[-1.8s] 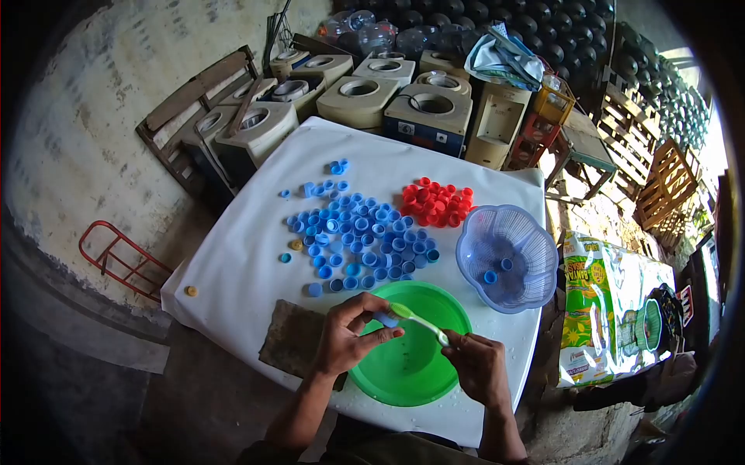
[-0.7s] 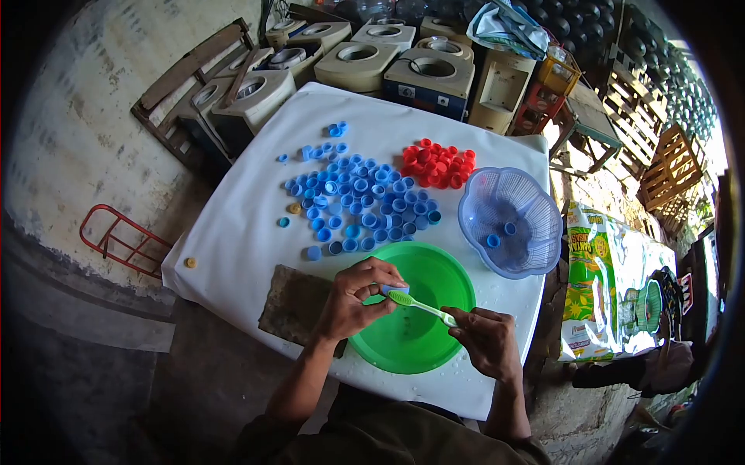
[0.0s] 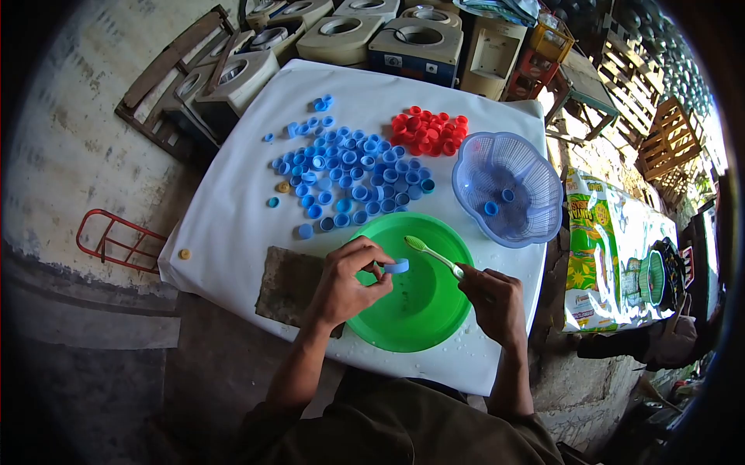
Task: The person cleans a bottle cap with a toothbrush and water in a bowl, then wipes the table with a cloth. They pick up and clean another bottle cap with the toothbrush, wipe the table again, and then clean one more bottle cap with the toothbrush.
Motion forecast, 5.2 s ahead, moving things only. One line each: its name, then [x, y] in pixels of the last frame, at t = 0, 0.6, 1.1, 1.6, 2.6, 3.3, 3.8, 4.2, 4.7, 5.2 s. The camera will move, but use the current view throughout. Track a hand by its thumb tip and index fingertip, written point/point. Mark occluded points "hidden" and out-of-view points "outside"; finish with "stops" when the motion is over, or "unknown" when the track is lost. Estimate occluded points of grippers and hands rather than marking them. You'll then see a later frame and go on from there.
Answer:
blue bottle cap: [397, 266] [398, 264] [399, 262] [416, 271] [396, 256] [405, 261] [453, 270] [427, 281] [439, 262] [433, 269]
green and white toothbrush: [439, 257] [451, 273] [451, 279] [443, 283] [444, 297] [445, 298] [442, 293] stops
left hand: [386, 275]/[390, 262] [389, 292]/[388, 281] [402, 275]/[399, 259] [420, 285]/[413, 260] [382, 267]/[389, 239] [408, 272]/[409, 251] [448, 269]/[446, 238] [410, 270]/[416, 249] [375, 270]/[374, 252] [270, 269]/[265, 267]
right hand: [460, 286]/[459, 265] [471, 299]/[469, 285] [473, 305]/[472, 292] [460, 307]/[459, 292] [467, 313]/[468, 304] [464, 313]/[466, 300] [451, 306]/[458, 257] [425, 299]/[425, 263] [437, 276]/[442, 252] [437, 287]/[420, 255]

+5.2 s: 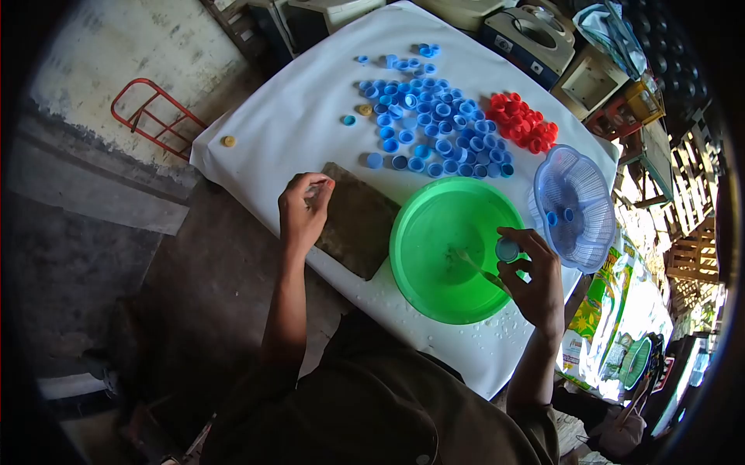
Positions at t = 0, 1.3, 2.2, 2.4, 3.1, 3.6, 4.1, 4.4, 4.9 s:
blue bottle cap: [508, 249] [337, 233] [323, 249] [334, 257] [581, 228] [554, 234] hidden hidden hidden
gray-brown cloth: [355, 221] [352, 208] [351, 210] [348, 208] [347, 219] [348, 222] [284, 228] [259, 277] [244, 313]
left hand: [332, 183]/[325, 179] [313, 202]/[310, 203] [314, 203]/[309, 202] [312, 201]/[307, 203] [311, 201]/[304, 196] [313, 201]/[302, 203] [240, 222]/[245, 199] [206, 249]/[232, 240] [242, 327]/[231, 300]
right hand: [503, 267]/[503, 230] [328, 238]/[339, 205] [325, 259]/[326, 236] [327, 281]/[337, 240] [572, 236]/[581, 222] [552, 227]/[563, 203] [304, 241]/[307, 188] [269, 268]/[270, 243] [251, 318]/[241, 298]

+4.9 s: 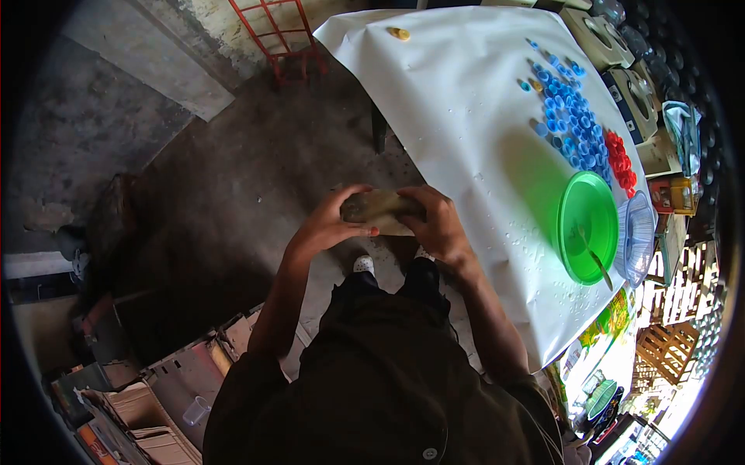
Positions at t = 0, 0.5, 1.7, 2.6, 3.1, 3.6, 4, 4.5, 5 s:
gray-brown cloth: [382, 212] [359, 213] [371, 186] [372, 192] [378, 183] [369, 170] [388, 156] [394, 157] [388, 142]
left hand: [375, 229]/[370, 191] [332, 202]/[328, 197] [344, 174]/[351, 149] [352, 182]/[368, 184] [362, 195]/[369, 165] [356, 175]/[363, 162] [380, 155]/[389, 139] [396, 144]/[402, 135] [385, 135]/[389, 127]
right hand: [402, 220]/[401, 192] [381, 197]/[385, 195] [404, 184]/[403, 181] [367, 222]/[376, 192] [392, 168]/[386, 187] [364, 173]/[370, 163] [387, 153]/[397, 153] [403, 136]/[402, 157] [389, 132]/[389, 144]

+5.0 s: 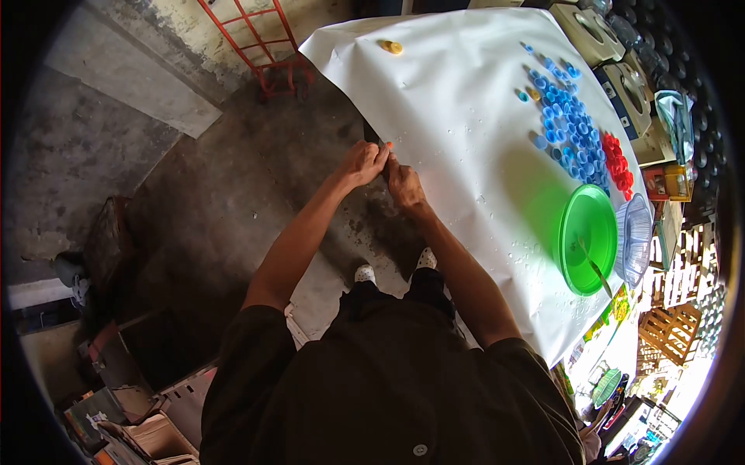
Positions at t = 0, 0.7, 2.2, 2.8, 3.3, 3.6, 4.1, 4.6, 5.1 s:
gray-brown cloth: [387, 165] [369, 180] [343, 186] [344, 175] [355, 162] [348, 165] [355, 202] [394, 247] [477, 265]
left hand: [382, 158]/[386, 148] [382, 151]/[371, 170] [349, 148]/[341, 166] [344, 145]/[332, 172] [367, 109]/[339, 154] [367, 151]/[330, 171] [350, 191]/[352, 188] [401, 228]/[398, 217] [478, 231]/[486, 220]
right hand: [388, 157]/[387, 166] [365, 192]/[373, 173] [340, 198]/[348, 183] [348, 162]/[349, 180] [355, 130]/[368, 149] [340, 149]/[360, 154] [378, 195]/[379, 181] [419, 234]/[420, 214] [505, 282]/[533, 242]

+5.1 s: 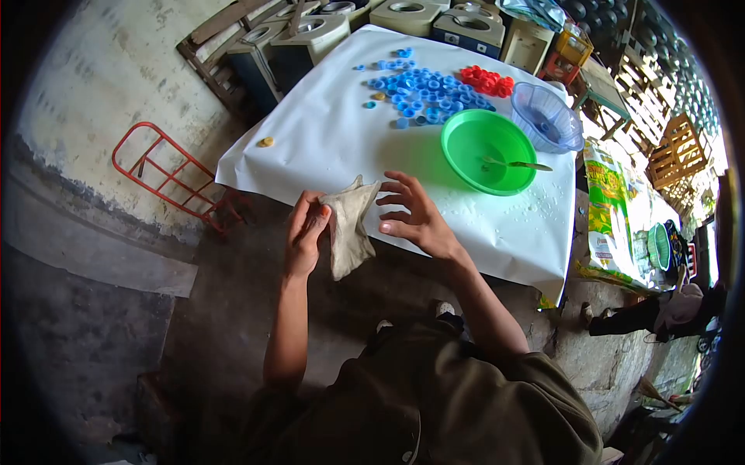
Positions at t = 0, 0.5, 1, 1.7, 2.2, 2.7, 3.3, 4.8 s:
gray-brown cloth: [349, 226] [487, 231] [588, 221] [598, 182] [596, 173] [562, 173] [507, 140] [541, 173]
green plastic bowl: [489, 152] [489, 152] [492, 153] [483, 157] [480, 161] [464, 163] [446, 161] [468, 149]
left hand: [325, 204]/[330, 195] [466, 220]/[458, 208] [471, 154]/[452, 159] [460, 175]/[451, 161] [453, 183]/[444, 168] [433, 185]/[425, 170] [410, 179]/[402, 166] [443, 125]/[427, 115]
right hand: [380, 222]/[388, 184] [492, 218]/[489, 209] [590, 215]/[589, 212] [604, 182]/[597, 179] [593, 181]/[591, 177] [551, 177]/[552, 160] [500, 159]/[494, 142] [540, 192]/[536, 173]

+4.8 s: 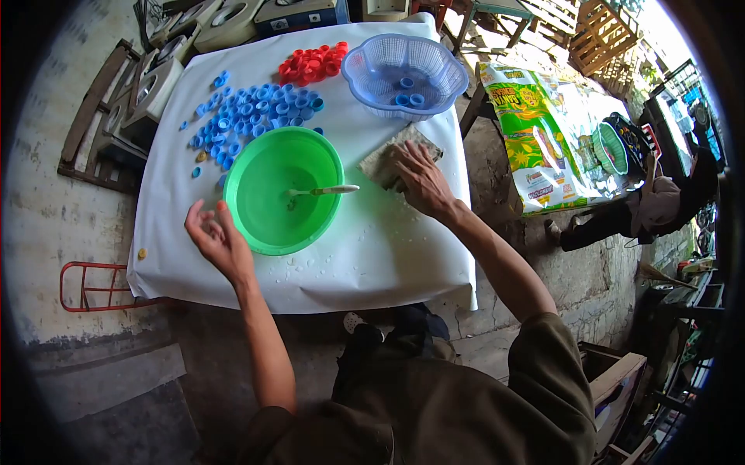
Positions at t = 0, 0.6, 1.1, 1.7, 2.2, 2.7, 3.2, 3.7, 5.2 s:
gray-brown cloth: [399, 158] [434, 143] [412, 63] [420, 165] [498, 186] [408, 209] [484, 229] [329, 321] [405, 217]
light blue plastic basket: [405, 76] [409, 72] [378, 16] [390, 47] [403, 85] stops
left hand: [221, 205]/[205, 202] [386, 106]/[388, 102] [352, 51]/[355, 40] [370, 82]/[373, 74] [382, 122]/[386, 117] [374, 141]/[382, 118] [362, 166]/[373, 124] [194, 327]/[188, 291] [191, 399]/[192, 388]
right hand: [407, 183]/[392, 162] [455, 147]/[447, 135] [426, 71]/[416, 53] [417, 196]/[401, 175] [509, 173]/[505, 158] [399, 222]/[393, 212] [495, 224]/[492, 209] [342, 311]/[334, 297] [401, 226]/[408, 213]

